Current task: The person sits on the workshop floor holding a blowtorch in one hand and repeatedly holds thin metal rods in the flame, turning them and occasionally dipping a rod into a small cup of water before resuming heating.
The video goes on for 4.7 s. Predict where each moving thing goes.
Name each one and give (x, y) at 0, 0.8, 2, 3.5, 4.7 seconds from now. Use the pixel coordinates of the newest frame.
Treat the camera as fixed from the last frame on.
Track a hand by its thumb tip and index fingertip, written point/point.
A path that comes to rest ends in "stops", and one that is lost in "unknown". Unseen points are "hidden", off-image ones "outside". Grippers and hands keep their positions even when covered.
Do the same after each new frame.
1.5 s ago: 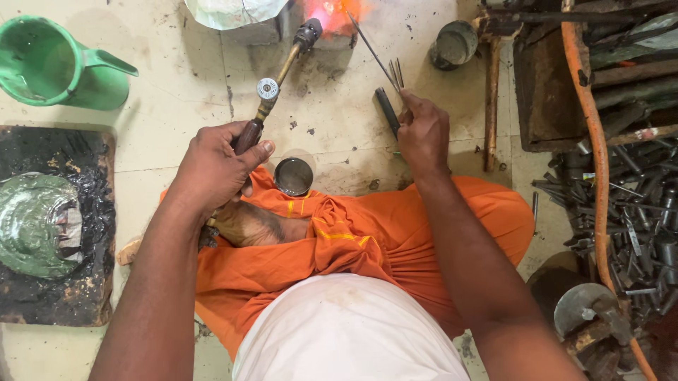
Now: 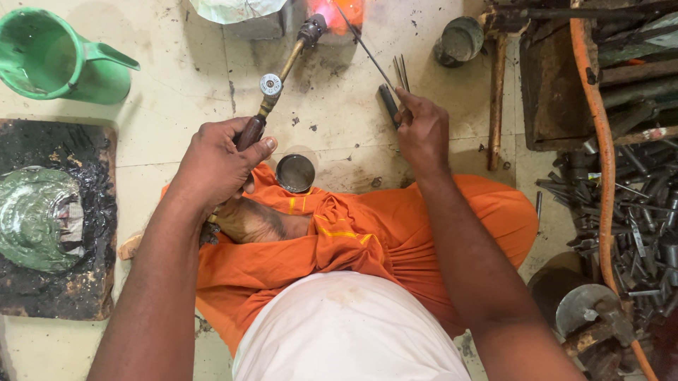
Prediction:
long thin metal rod: (383, 74) (396, 70) (387, 63) (335, 92) (335, 92)
left hand: (274, 143)/(262, 152) (272, 144)/(259, 155) (265, 145)/(253, 156) (268, 153)/(254, 167) (272, 146)/(259, 157)
right hand: (411, 115)/(400, 89) (430, 101)/(419, 86) (424, 92)/(413, 78) (349, 153)/(359, 120) (259, 101)/(254, 68)

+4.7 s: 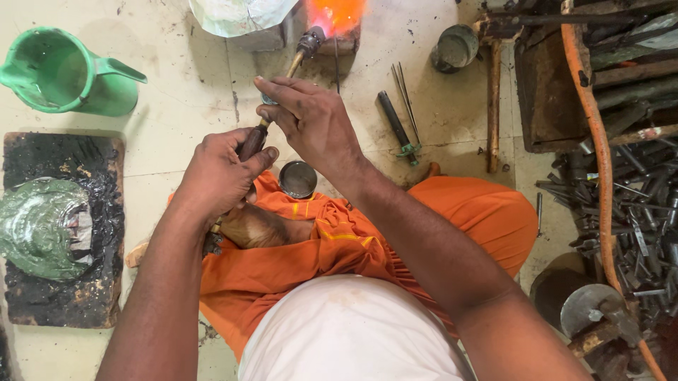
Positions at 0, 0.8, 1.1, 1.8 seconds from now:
long thin metal rod: (338, 85) (338, 85) (338, 126) (369, 90)
left hand: (276, 152)/(263, 163) (269, 151)/(258, 162) (272, 151)/(257, 165) (270, 152)/(251, 169)
right hand: (263, 110)/(258, 79) (334, 110)/(348, 86) (335, 160)/(344, 149) (395, 123)/(390, 113)

